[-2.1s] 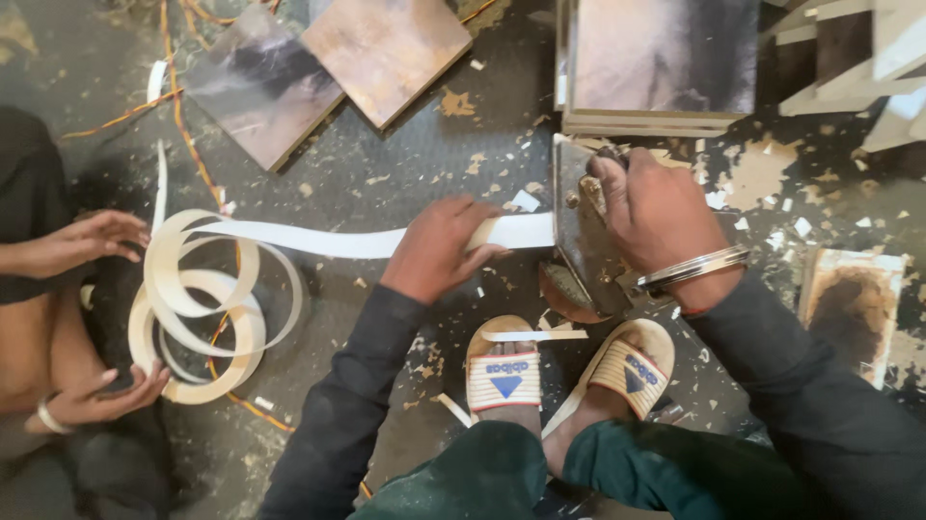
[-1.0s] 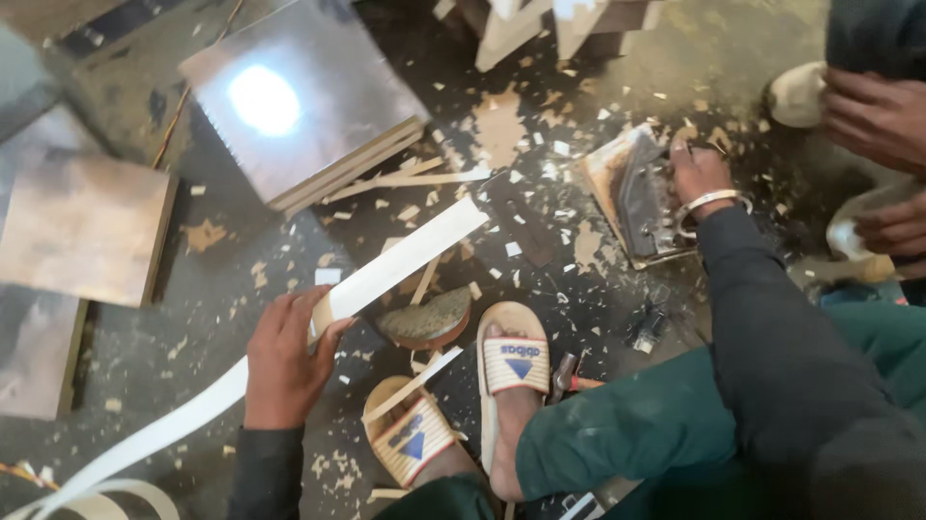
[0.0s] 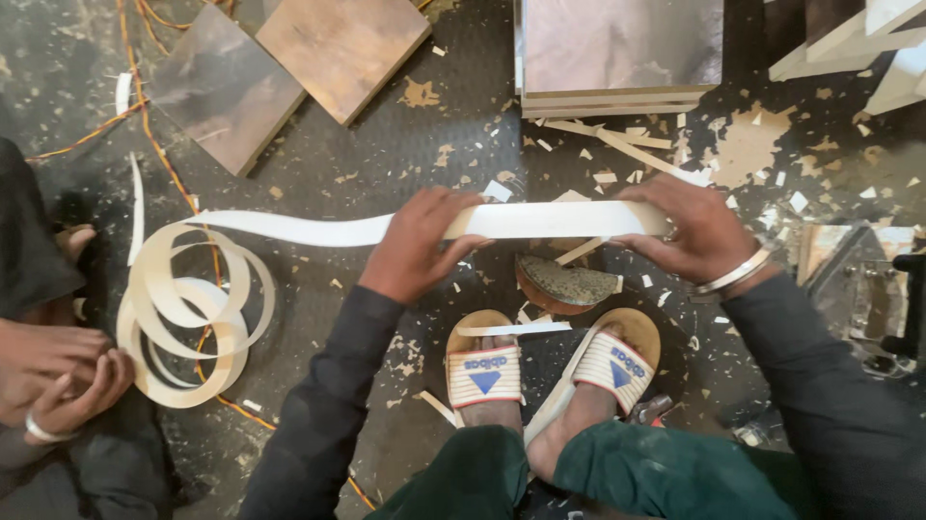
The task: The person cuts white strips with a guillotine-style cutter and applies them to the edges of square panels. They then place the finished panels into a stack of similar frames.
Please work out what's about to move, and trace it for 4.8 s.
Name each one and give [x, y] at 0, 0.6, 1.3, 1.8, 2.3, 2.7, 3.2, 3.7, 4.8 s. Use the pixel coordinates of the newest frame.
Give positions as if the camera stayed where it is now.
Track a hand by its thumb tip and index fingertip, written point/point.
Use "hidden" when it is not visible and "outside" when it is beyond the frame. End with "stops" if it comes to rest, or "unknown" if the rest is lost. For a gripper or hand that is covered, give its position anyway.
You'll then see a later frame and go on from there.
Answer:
square purple marbled panel: [557, 224] [552, 231] [539, 230] [540, 230] [558, 218] [541, 223] [533, 228] [559, 218] [538, 226]
coiled roll of white edge banding strip: [192, 306] [194, 304] [181, 307] [174, 302] [157, 302] [160, 307] [175, 298] [162, 288] [191, 299]
left hand: [482, 242]/[475, 197] [475, 251]/[466, 209] [477, 253]/[470, 202] [539, 260]/[524, 135] [618, 236]/[633, 135] [532, 255]/[513, 143] [536, 264]/[512, 138] [600, 236]/[609, 147] [522, 247]/[506, 168]
right hand: [620, 244]/[621, 198] [611, 247]/[613, 208] [539, 198]/[563, 154] [542, 195]/[568, 149] [601, 173]/[620, 119] [576, 197]/[590, 177] [523, 201]/[561, 133] [586, 168]/[651, 102] [520, 224]/[576, 127]

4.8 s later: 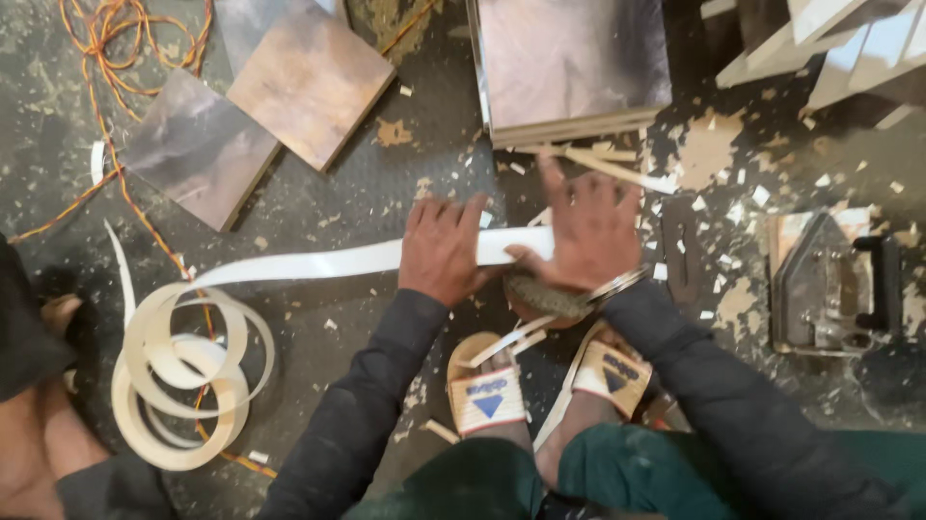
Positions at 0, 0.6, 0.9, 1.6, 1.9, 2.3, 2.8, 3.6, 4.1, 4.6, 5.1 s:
square purple marbled panel: [521, 248] [528, 238] [512, 246] [507, 241] [509, 243] [509, 241] [545, 246] [553, 247] [544, 253] [539, 258] [497, 257]
coiled roll of white edge banding strip: [191, 368] [175, 362] [178, 368] [180, 368] [177, 379] [189, 359] [202, 353] stops
left hand: [508, 270]/[483, 197] [550, 271]/[540, 185] [496, 256]/[456, 185] [436, 246]/[432, 244] [463, 258]/[448, 256] [415, 260]/[423, 255] [548, 248]/[510, 157] [549, 253]/[497, 163] [554, 273]/[496, 170] [508, 287]/[508, 235] [489, 268]/[457, 191]
right hand: [503, 248]/[545, 152] [539, 232]/[573, 142] [524, 232]/[542, 195] [526, 228]/[544, 204] [526, 227]/[546, 206] [526, 225]/[552, 207] [595, 196]/[601, 173] [605, 223]/[629, 239] [609, 239]/[612, 236] [561, 245]/[580, 227] [517, 260]/[514, 207]

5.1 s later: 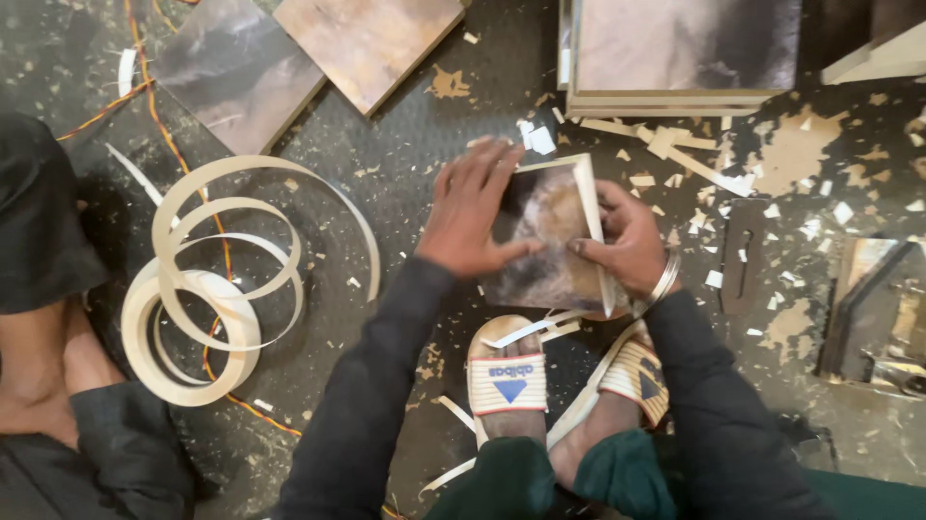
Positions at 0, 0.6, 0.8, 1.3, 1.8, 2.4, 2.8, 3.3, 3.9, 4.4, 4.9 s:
square purple marbled panel: [547, 235] [503, 230] [478, 232] [444, 240] [447, 241] [443, 240] [445, 241] [445, 241] [446, 240] [447, 241] [455, 241]
flat slotted metal blade: [741, 256] [743, 239] [737, 237] [537, 280] [534, 265] [553, 276] [554, 293] [543, 281] [537, 249] [518, 219] [472, 171]
left hand: [537, 247]/[518, 157] [473, 188]/[445, 168] [434, 179]/[412, 178] [407, 201]/[384, 190] [411, 205]/[388, 188] [411, 204]/[386, 189] [417, 205]/[392, 189] [416, 204]/[393, 190] [422, 206]/[398, 189] [423, 207]/[399, 188] [432, 205]/[411, 186]
right hand: [568, 242]/[574, 185] [718, 231]/[784, 219] [725, 223]/[750, 221] [536, 259]/[543, 241] [529, 249]/[537, 231] [552, 265]/[539, 259] [545, 277]/[545, 258] [542, 258]/[543, 239] [547, 248]/[538, 229] [518, 218]/[510, 203] [472, 183]/[461, 162]

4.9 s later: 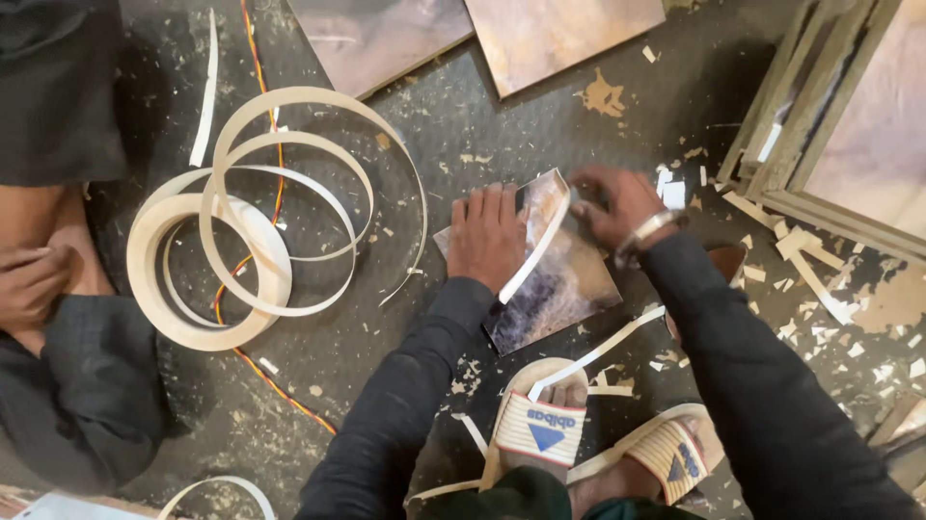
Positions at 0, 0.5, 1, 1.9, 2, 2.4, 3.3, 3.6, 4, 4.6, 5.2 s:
square purple marbled panel: [535, 263] [537, 261] [546, 287] [530, 295] [529, 297] [532, 302] [520, 332] [527, 312] [537, 311] [548, 334] [553, 351]
flat slotted metal blade: [590, 202] [646, 220] [835, 352] [794, 355] stops
half-round sanding stone: [721, 267] [721, 267] [721, 267] [626, 301] [661, 296] [633, 304] [529, 275] [604, 331] [595, 302] [599, 316] [633, 366]
left hand: [524, 215]/[509, 187] [522, 215]/[507, 183] [546, 240]/[528, 217] [519, 263]/[486, 258] [517, 264]/[483, 258] [518, 269]/[484, 263] [509, 291]/[497, 288] [497, 283]/[479, 287] [506, 287]/[491, 287] [554, 337]/[507, 300] [577, 367]/[533, 325]
right hand: [576, 208]/[572, 181] [650, 215]/[648, 184] [813, 340]/[846, 337] [609, 301]/[621, 279] [644, 298]/[657, 284] [633, 304]/[647, 274] [522, 299]/[550, 225] [568, 322]/[590, 265] [551, 306]/[586, 241] [632, 272]/[554, 250] [613, 292]/[541, 282]

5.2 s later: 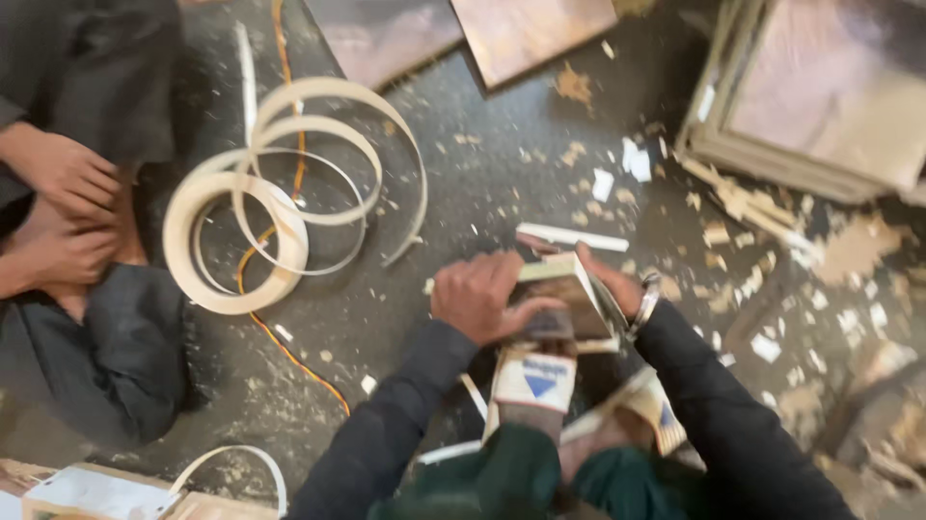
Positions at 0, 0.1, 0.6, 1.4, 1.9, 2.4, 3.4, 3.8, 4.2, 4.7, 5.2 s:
square purple marbled panel: [538, 300] [548, 306] [548, 296] [774, 203] [871, 54] [848, 66] stops
square peach marbled panel: [528, 29] [528, 29] [528, 29] [528, 29] [528, 29] [528, 29] [542, 17] [583, 191] [648, 255] [637, 260] [648, 263]
coiled roll of white edge banding strip: [275, 199] [275, 199] [275, 199] [275, 199] [275, 199] [275, 199] [275, 199] [275, 199] [275, 199] [275, 202] [314, 250]
half-round sanding stone: [605, 296] [620, 322] [608, 321] stops
left hand: [558, 305]/[518, 270] [562, 306]/[532, 266] [560, 296]/[512, 267] [698, 178]/[679, 141] [746, 136]/[787, 63] [741, 140]/[764, 82] [503, 82]/[478, 61] [602, 281]/[607, 283] [544, 269]/[534, 250] [393, 229]/[435, 207] [589, 209]/[618, 188]
right hand: [585, 236]/[525, 241] [569, 259]/[524, 262] [571, 281]/[546, 273] [865, 265]/[865, 234] [846, 173]/[897, 137] [844, 184]/[885, 145] [580, 31]/outside [601, 206]/[623, 166] [664, 280]/[650, 232] [665, 276]/[649, 238] [662, 279]/[679, 252]

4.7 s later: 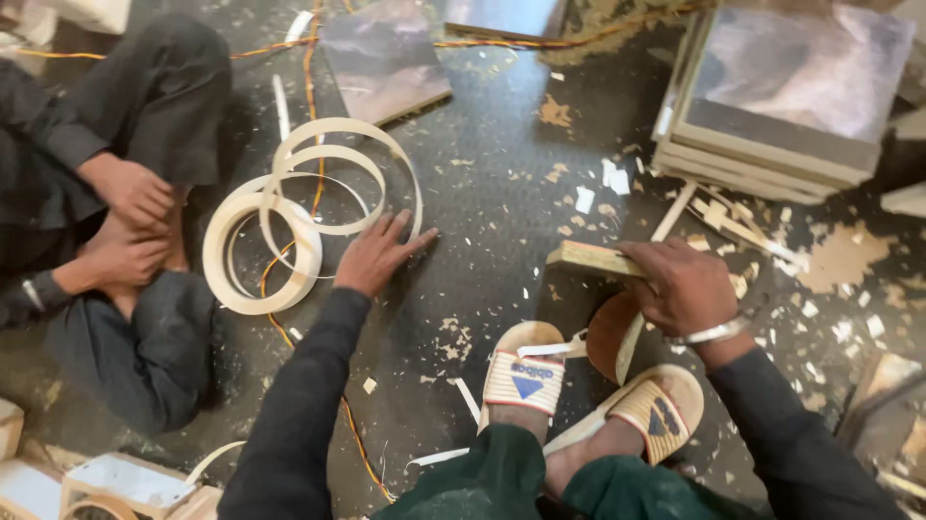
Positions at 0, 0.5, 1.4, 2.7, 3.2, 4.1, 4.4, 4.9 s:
clothes iron with black handle: [890, 426] [890, 426] [890, 426] [890, 426] [890, 426] [901, 439] [925, 383] [789, 294]
square peach marbled panel: [605, 263] [617, 266] [684, 281] [677, 280] [670, 273] [682, 275] [684, 281] [682, 291]
coiled roll of white edge banding strip: [297, 220] [312, 244] [333, 253] [328, 227] [316, 237] stops
left hand: [396, 243]/[434, 224] [552, 213]/[574, 193] [644, 289]/[663, 257] [661, 292]/[676, 258] [649, 275]/[673, 243] [690, 296]/[680, 252] [684, 299]/[682, 260] [684, 304]/[683, 264]
right hand: [638, 281]/[620, 245] [637, 285]/[651, 258] [699, 293]/[720, 268] [682, 295]/[698, 257] [772, 343]/[769, 254] outside/[905, 390] outside [834, 235]/[802, 263]

